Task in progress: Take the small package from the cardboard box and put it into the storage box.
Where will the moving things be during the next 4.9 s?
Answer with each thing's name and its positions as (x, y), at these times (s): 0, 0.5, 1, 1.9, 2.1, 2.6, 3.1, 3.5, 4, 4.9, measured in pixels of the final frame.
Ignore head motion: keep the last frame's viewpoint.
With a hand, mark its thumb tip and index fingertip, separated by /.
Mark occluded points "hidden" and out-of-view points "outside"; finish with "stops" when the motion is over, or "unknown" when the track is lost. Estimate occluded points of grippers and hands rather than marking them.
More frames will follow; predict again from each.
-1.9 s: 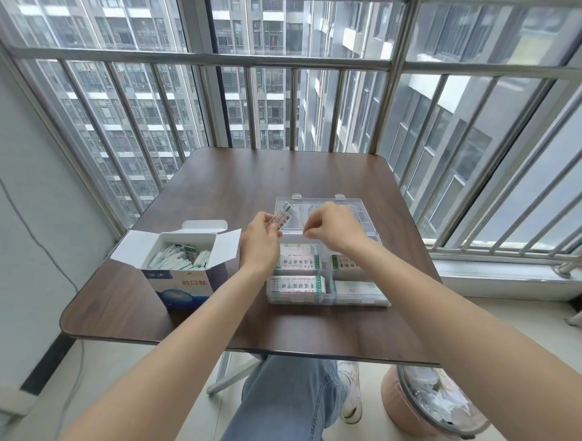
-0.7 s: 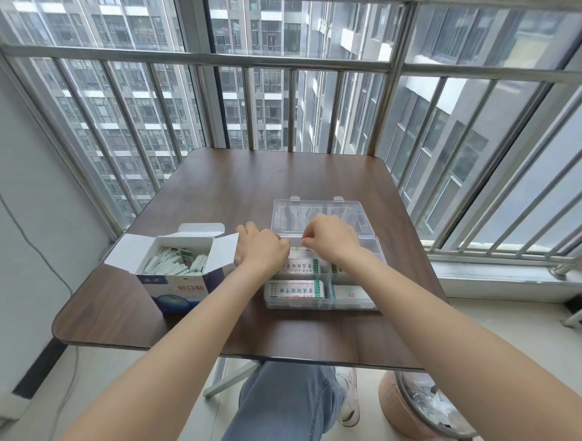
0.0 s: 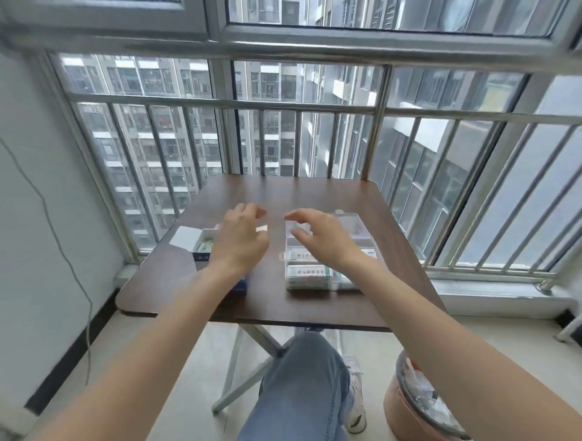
blue and white cardboard bandage box: (207, 257) (222, 268) (221, 275) (215, 251) stops
bunch of wrapped bandages: hidden hidden hidden (269, 214) (282, 221) (293, 213) (298, 215) (298, 222) (283, 205) (291, 220)
small wrapped bandage: hidden hidden hidden hidden hidden hidden hidden hidden (313, 223) (300, 241)
left hand: (258, 226)/(264, 209) (214, 271)/(219, 224) (212, 275)/(218, 232) (261, 217)/(260, 188) (282, 211)/(294, 227) (302, 222)/(303, 213) (304, 220)/(306, 212) (304, 230)/(305, 224) (282, 212)/(284, 219) (287, 225)/(286, 230)
right hand: (295, 227)/(284, 216) (234, 239)/(232, 239) (220, 252)/(216, 250) (282, 212)/(284, 209) (295, 216)/(293, 210) (309, 224)/(308, 212) (316, 229)/(318, 216) (310, 230)/(311, 219) (323, 218)/(320, 213) (308, 237)/(308, 236)

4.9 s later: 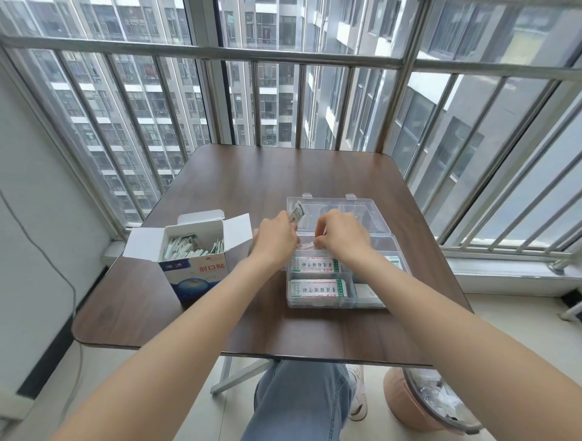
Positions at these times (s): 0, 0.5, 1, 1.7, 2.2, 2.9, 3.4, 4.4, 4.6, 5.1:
bunch of wrapped bandages: (296, 215) (285, 199) (297, 210) (289, 201) (293, 209) (310, 211) (288, 196) (304, 223) (304, 215) (314, 217)
small wrapped bandage: hidden hidden hidden hidden hidden hidden (322, 219) (308, 249) hidden hidden
left hand: (291, 221)/(289, 226) (282, 206)/(291, 210) (305, 223)/(307, 219) (280, 206)/(286, 219) (283, 210)/(291, 223) (307, 216)/(313, 224) (283, 203)/(290, 209) (294, 222)/(293, 230) (310, 222)/(312, 225) (311, 216)/(318, 225)
right hand: (316, 238)/(317, 235) (312, 241)/(311, 244) (315, 217)/(312, 208) (327, 234)/(323, 233) (312, 236)/(323, 247) (319, 213)/(321, 215) (335, 215)/(336, 216) (316, 242)/(328, 256) (311, 214)/(322, 220) (322, 223)/(328, 209)

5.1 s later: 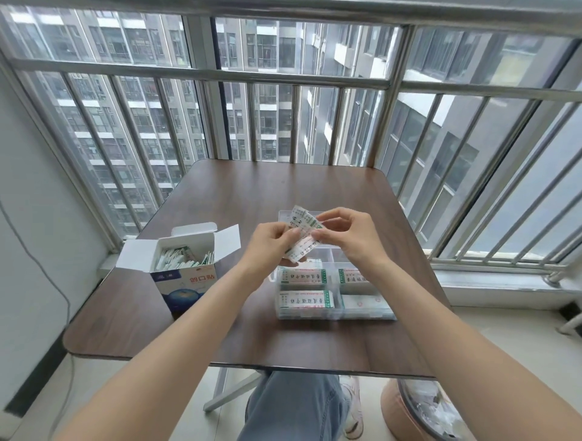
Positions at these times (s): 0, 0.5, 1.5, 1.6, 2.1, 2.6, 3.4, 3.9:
bunch of wrapped bandages: (303, 229) (304, 235) (289, 225) (290, 227) (292, 231) (308, 242) (305, 259) (306, 260)
left hand: (299, 229)/(306, 237) (305, 236)/(308, 246) (280, 225)/(285, 233) (280, 226)/(284, 232) (282, 228)/(285, 228) (299, 238)/(302, 236) (288, 249)/(297, 250) (287, 244)/(297, 246)
right hand: (310, 235)/(316, 222) (310, 234)/(318, 222) (310, 250)/(315, 251) (310, 252)/(316, 253) (303, 251)/(304, 249) (315, 237)/(312, 236) (316, 254)/(314, 250) (321, 254)/(314, 253)

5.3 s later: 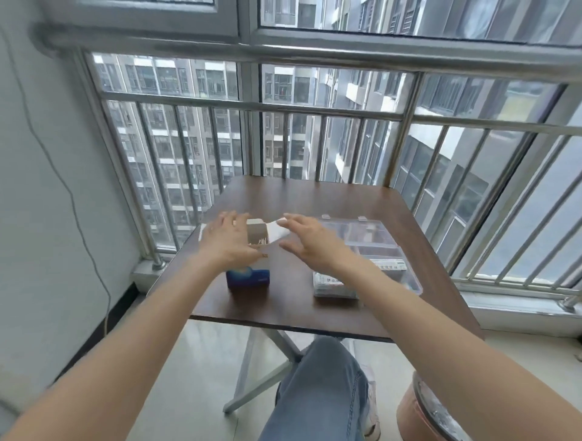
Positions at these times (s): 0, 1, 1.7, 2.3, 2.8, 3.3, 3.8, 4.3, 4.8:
blue and white cardboard bandage box: (247, 259) (264, 272) (264, 270) (262, 269) (256, 250) stops
bunch of wrapped bandages: hidden hidden hidden (285, 232) (323, 228) (352, 240) (326, 232) (318, 222) (319, 225)
small wrapped bandage: hidden hidden hidden hidden hidden hidden (370, 236) (329, 245) (325, 256)
left hand: (254, 249)/(246, 213) (259, 285)/(264, 244) (260, 281)/(264, 243) (259, 267)/(257, 234) (321, 218)/(328, 222) (350, 239)/(352, 245) (325, 230)/(321, 235) (314, 220)/(312, 226) (316, 223)/(312, 228)
right hand: (280, 240)/(277, 219) (277, 246)/(275, 246) (290, 238)/(292, 247) (301, 220)/(299, 221) (337, 226)/(333, 222) (360, 236)/(361, 230) (365, 221)/(361, 229) (331, 245)/(329, 242) (328, 243)/(325, 247)

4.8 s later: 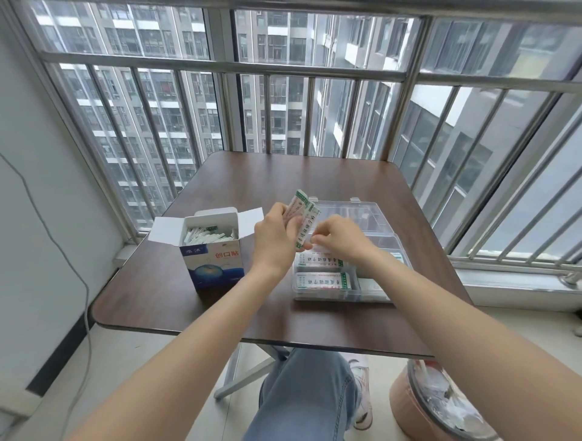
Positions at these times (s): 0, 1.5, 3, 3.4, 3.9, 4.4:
bunch of wrapped bandages: (301, 216) (296, 202) (304, 208) (304, 210) (320, 213) (321, 240)
left hand: (297, 213)/(293, 220) (291, 205)/(289, 203) (300, 210)/(300, 214) (296, 213)/(301, 218) (312, 219)/(318, 225) (309, 234)/(314, 233)
right hand: (315, 235)/(311, 238) (321, 234)/(315, 233) (322, 232)/(323, 229) (325, 236)/(319, 237) (323, 218)/(319, 204) (329, 236)/(326, 233)

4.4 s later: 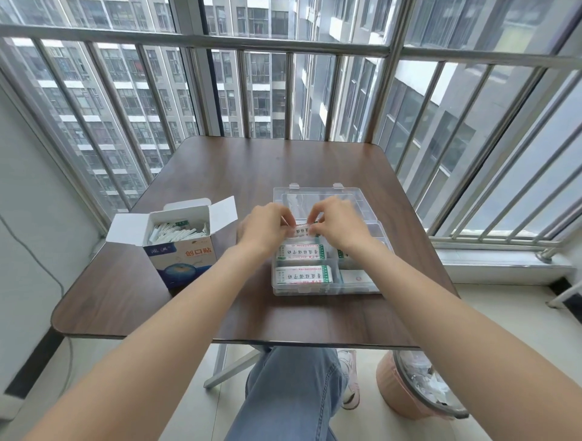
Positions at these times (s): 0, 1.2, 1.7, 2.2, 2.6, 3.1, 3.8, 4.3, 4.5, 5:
blue and white cardboard bandage box: (180, 249) (180, 249) (194, 261) (181, 277) (173, 279) (171, 281) (172, 282) (182, 272) (176, 268) (176, 268)
bunch of wrapped bandages: hidden hidden hidden hidden hidden hidden hidden (185, 231) (184, 217) (172, 216)
left hand: (289, 225)/(294, 224) (230, 201)/(235, 196) (181, 277)/(171, 209) (177, 314)/(167, 239) (170, 312)/(163, 231) (172, 307)/(168, 229) (175, 295)/(175, 226) (193, 239)/(185, 206) (192, 219)/(193, 209) (175, 203)/(179, 201)
right hand: (310, 226)/(307, 223) (273, 222)/(258, 205) (213, 256)/(203, 236) (194, 279)/(191, 275) (166, 281)/(155, 256) (208, 286)/(192, 273) (187, 254)/(186, 252) (193, 218)/(193, 218) (197, 211)/(196, 209) (204, 220)/(201, 216)

